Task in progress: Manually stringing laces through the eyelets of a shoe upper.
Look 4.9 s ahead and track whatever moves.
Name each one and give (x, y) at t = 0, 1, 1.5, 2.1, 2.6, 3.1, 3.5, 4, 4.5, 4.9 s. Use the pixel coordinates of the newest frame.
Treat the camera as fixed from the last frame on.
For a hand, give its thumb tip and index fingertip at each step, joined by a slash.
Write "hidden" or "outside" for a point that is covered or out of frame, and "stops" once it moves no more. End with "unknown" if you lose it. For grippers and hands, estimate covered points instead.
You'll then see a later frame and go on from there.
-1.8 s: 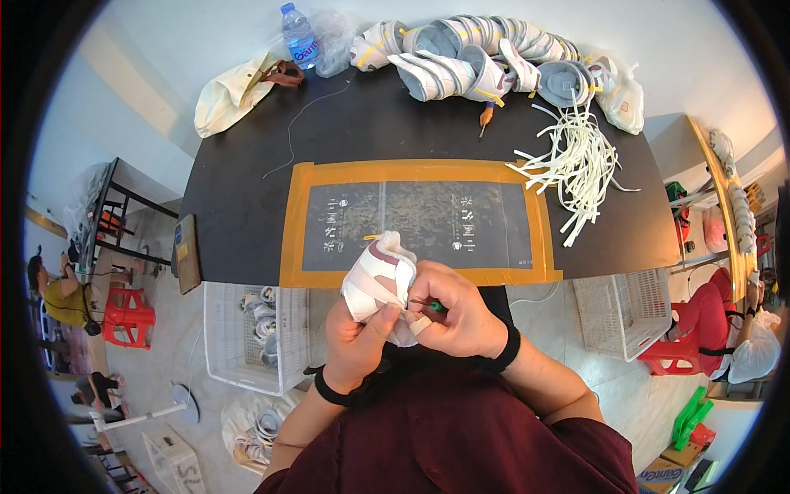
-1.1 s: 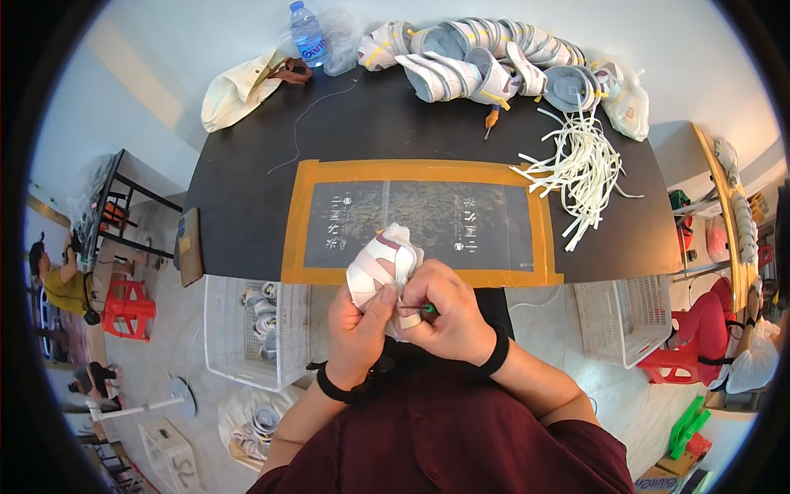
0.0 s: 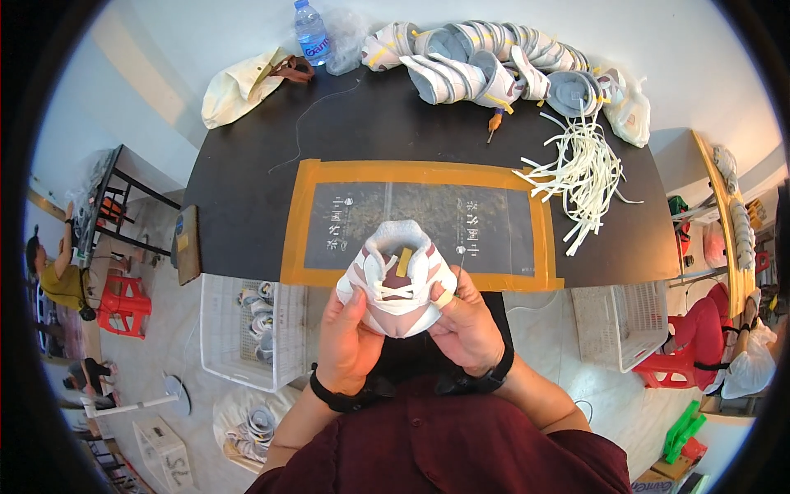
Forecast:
white and mauve laced shoe upper: (397, 279) (361, 234) (416, 239) (410, 236) (422, 254) (422, 254) (424, 250) (414, 249) stops
left hand: (361, 292)/(366, 257) (388, 283)/(381, 259) (408, 258)/(414, 231) (407, 300)/(418, 283) (412, 242)/(413, 240) (413, 237)/(414, 229) (424, 237)/(421, 224) (410, 232)/(410, 227) (404, 229)/(399, 223) (410, 224)/(402, 220)
right hand: (437, 287)/(439, 283) (435, 271)/(447, 242) (440, 236)/(441, 215) (436, 261)/(439, 240) (424, 280)/(424, 267) (423, 288)/(424, 271) (421, 287)/(425, 276) (421, 283)/(426, 273) (412, 283)/(415, 269) (411, 282)/(414, 267)

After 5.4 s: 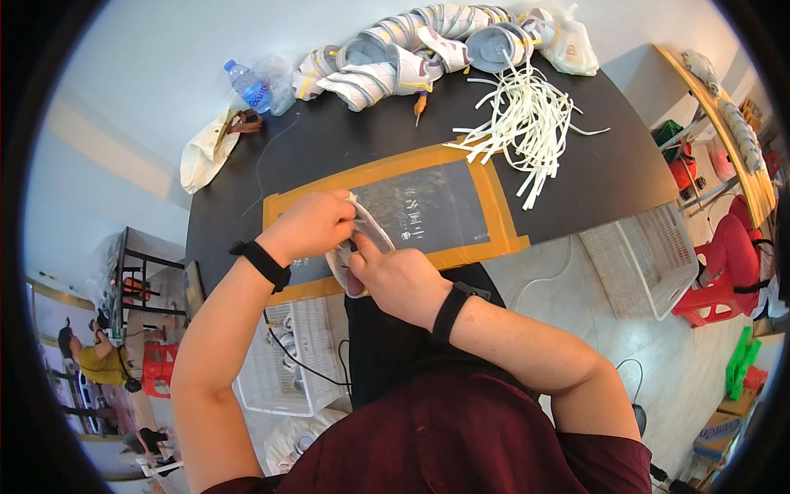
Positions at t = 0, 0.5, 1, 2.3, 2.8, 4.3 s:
left hand: (348, 227)/(338, 227) (348, 227)/(339, 227) (344, 225)/(339, 226) (343, 228)/(338, 232) (344, 228)/(340, 229) (342, 255)/(334, 253)
right hand: (368, 278)/(368, 264) (378, 278)/(377, 265) (370, 275)/(368, 258) (369, 274)/(367, 259) (370, 264)/(367, 250) (379, 291)/(367, 273)

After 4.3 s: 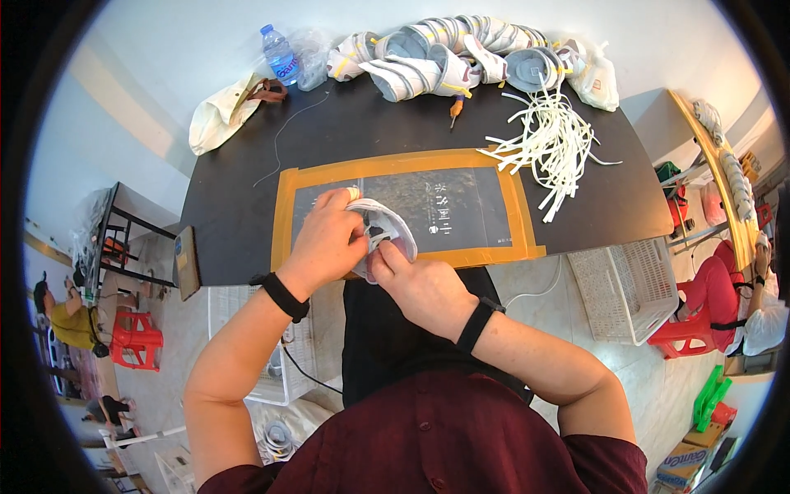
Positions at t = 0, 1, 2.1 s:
right hand: (398, 281)/(388, 261) (393, 277)/(381, 247) (392, 273)/(378, 243)

